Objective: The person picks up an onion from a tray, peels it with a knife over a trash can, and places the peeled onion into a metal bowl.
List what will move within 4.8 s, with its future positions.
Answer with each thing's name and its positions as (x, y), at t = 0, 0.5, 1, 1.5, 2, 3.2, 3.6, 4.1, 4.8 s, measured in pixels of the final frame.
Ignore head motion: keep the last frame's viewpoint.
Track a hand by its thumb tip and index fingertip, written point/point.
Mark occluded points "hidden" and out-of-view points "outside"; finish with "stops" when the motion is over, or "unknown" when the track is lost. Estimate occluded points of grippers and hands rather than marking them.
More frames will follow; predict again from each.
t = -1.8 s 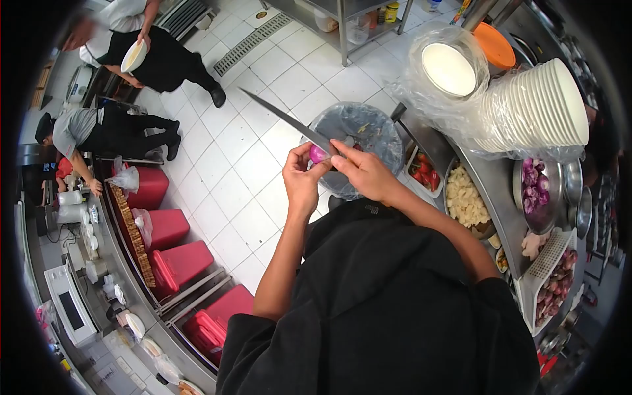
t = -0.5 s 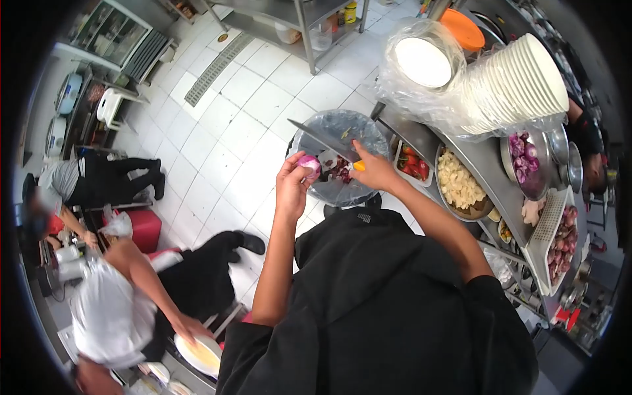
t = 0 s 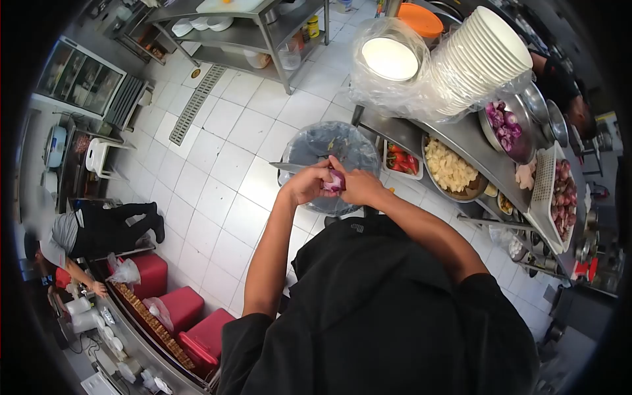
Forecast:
long knife with orange handle: (314, 171) (353, 187) (424, 211) (474, 248) (477, 261) (468, 238) (396, 185) (320, 179) (308, 173)
small red onion: (334, 182) (317, 183) (437, 184) (517, 138) hidden hidden hidden hidden hidden
small red onion: hidden hidden hidden hidden hidden (502, 157) (350, 175) (322, 179) (323, 185)
left hand: (332, 177)/(341, 157) (317, 181)/(320, 170) (443, 184)/(442, 169) (522, 150)/(520, 135) (562, 206)/(567, 197) (505, 158)/(498, 141) (351, 174)/(340, 158) (326, 178)/(313, 170) (330, 184)/(314, 180)
right hand: (344, 190)/(334, 154) (358, 200)/(362, 177) (425, 225)/(429, 216) (474, 259)/(473, 258) (477, 266)/(472, 269) (473, 246)/(466, 245) (418, 216)/(412, 195) (353, 208)/(354, 178) (343, 184)/(334, 167)

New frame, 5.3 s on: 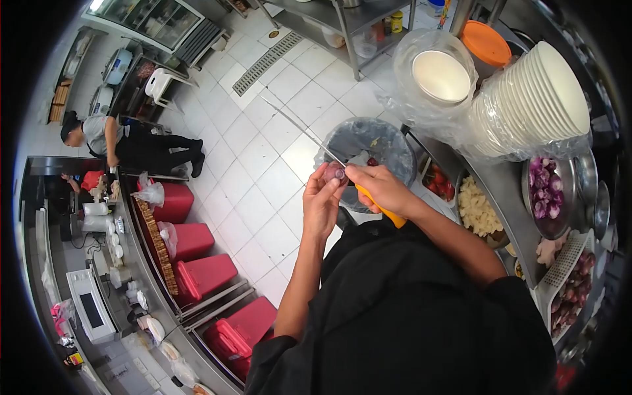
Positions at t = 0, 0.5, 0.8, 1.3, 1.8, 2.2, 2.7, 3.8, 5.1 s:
long knife with orange handle: (334, 158) (352, 152) (343, 153) (319, 166) (318, 167) (313, 163) (333, 167) (331, 169) (335, 157)
small red onion: (335, 174) (326, 182) (321, 182) (328, 175) (333, 174) (333, 173) (328, 174) (320, 178) (329, 171)
left hand: (334, 180)/(327, 162) (317, 182)/(318, 166) (312, 179)/(315, 164) (319, 175)/(323, 162) (335, 178)/(333, 162) (332, 176)/(326, 162) (332, 175)/(329, 161) (320, 180)/(311, 165) (327, 173)/(322, 157)
right hand: (352, 167)/(352, 190) (360, 148)/(367, 170) (347, 150)/(349, 160) (346, 183)/(352, 160) (346, 189)/(350, 162) (340, 185)/(341, 155) (344, 167)/(340, 181) (343, 173)/(337, 163) (351, 165)/(339, 162)

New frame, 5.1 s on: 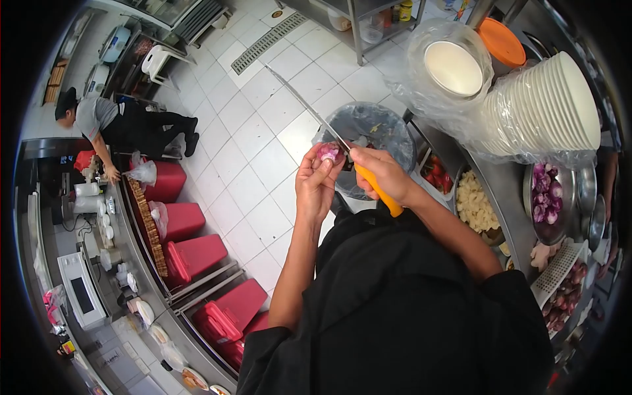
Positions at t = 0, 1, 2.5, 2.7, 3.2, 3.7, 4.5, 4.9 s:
long knife with orange handle: (338, 140) (316, 149) (314, 158) (316, 159) (313, 156) (332, 155) (353, 146) (350, 145)
small red onion: (330, 155) (329, 160) (335, 161) (336, 162) (329, 159) (330, 163) (331, 177) (324, 164)
left hand: (328, 157)/(323, 140) (326, 165)/(320, 150) (327, 160)/(335, 156) (331, 162)/(338, 156) (332, 165)/(332, 154) (332, 165)/(332, 153) (327, 180)/(332, 158) (320, 165)/(326, 150)
right hand: (355, 150)/(342, 146) (343, 167)/(343, 147) (352, 181)/(349, 146) (351, 183)/(351, 149) (345, 180)/(343, 147) (351, 164)/(340, 153) (362, 148)/(356, 163) (354, 141)/(356, 135)

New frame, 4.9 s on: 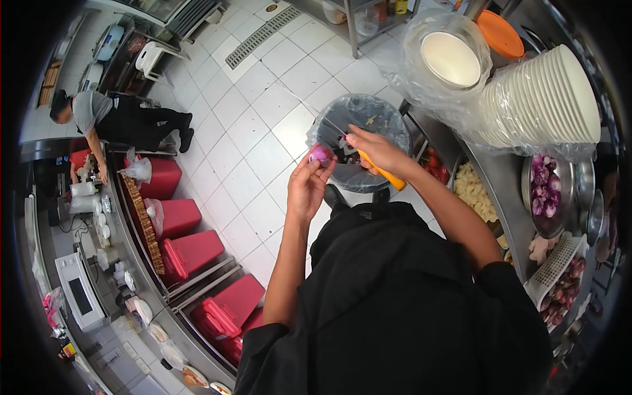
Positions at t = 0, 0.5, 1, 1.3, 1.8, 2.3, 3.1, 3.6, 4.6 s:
long knife with orange handle: (346, 136) (320, 133) (313, 133) (309, 139) (329, 145) (339, 137) (333, 139) (336, 141) (347, 133)
left hand: (316, 157)/(321, 141) (318, 149)/(321, 140) (320, 147)/(322, 139) (318, 151)/(318, 143) (317, 157)/(316, 145) (303, 163)/(310, 145) (320, 153)/(316, 139) (333, 153)/(321, 139) (316, 162)/(310, 146)
right hand: (351, 132)/(352, 126) (339, 146)/(342, 126) (340, 153)/(344, 133) (337, 160)/(338, 134) (345, 151)/(332, 148) (345, 133)/(342, 149) (349, 135)/(350, 156) (352, 142)/(337, 145) (357, 132)/(350, 146)

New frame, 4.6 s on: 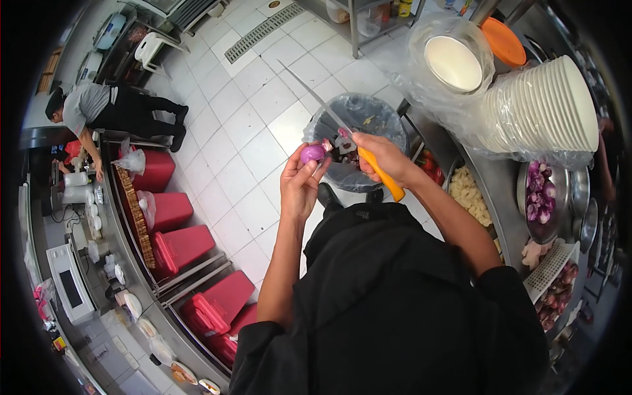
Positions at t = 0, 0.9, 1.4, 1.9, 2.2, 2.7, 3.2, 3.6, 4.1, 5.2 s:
long knife with orange handle: (346, 130) (316, 131) (319, 133) (324, 139) (323, 136) (354, 140) (355, 142) (367, 162) (383, 166) (337, 143)
small red onion: (313, 155) (320, 143) (332, 139) (335, 140) (333, 141) (336, 154) (336, 154) (344, 172) (352, 180) (344, 149)
left hand: (314, 159)/(308, 142) (330, 150)/(319, 129) (338, 146)/(328, 123) (343, 149)/(331, 126) (343, 150)/(334, 129) (333, 158)/(330, 137) (335, 150)/(333, 137) (341, 169)/(342, 155) (354, 178)/(353, 165) (350, 157)/(344, 137)
right hand: (357, 130)/(348, 144) (351, 159)/(352, 128) (355, 164)/(358, 133) (360, 167)/(360, 133) (357, 166)/(356, 134) (365, 145)/(351, 140) (363, 147)/(351, 139) (369, 155)/(362, 149) (389, 166)/(380, 161) (367, 169)/(365, 145)

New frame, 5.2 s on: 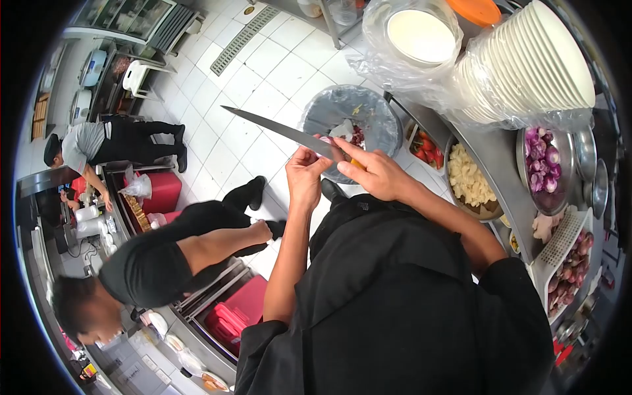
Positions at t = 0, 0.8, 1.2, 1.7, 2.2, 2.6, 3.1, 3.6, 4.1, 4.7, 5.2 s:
long knife with orange handle: (312, 143) (321, 139) (330, 142) (335, 129) (385, 162) (434, 224) (458, 288) (452, 290) (441, 292) (451, 275) (381, 200)
small red onion: (323, 147) (321, 150) (319, 152) (302, 160) (312, 148) (405, 177) (546, 182) hidden hidden hidden hidden
small red onion: hidden hidden hidden hidden hidden (577, 234) (577, 234) (577, 234) (580, 232) (537, 212) (327, 150)
left hand: (330, 155)/(321, 135) (330, 155)/(318, 136) (324, 160)/(313, 137) (302, 168)/(297, 138) (316, 157)/(317, 134) (405, 187)/(412, 162) (543, 190)/(551, 176) (581, 253)/(591, 246) (576, 237)/(587, 231) (540, 222)/(548, 199) (325, 151)/(326, 128)
right hand: (345, 164)/(343, 139) (348, 155)/(343, 136) (347, 147)/(339, 136) (337, 125)/(339, 135) (381, 164)/(393, 157) (433, 236)/(438, 234) (457, 293)/(449, 297) (453, 292)/(443, 293) (445, 293)/(437, 293) (453, 279)/(446, 279) (400, 239)/(408, 214)

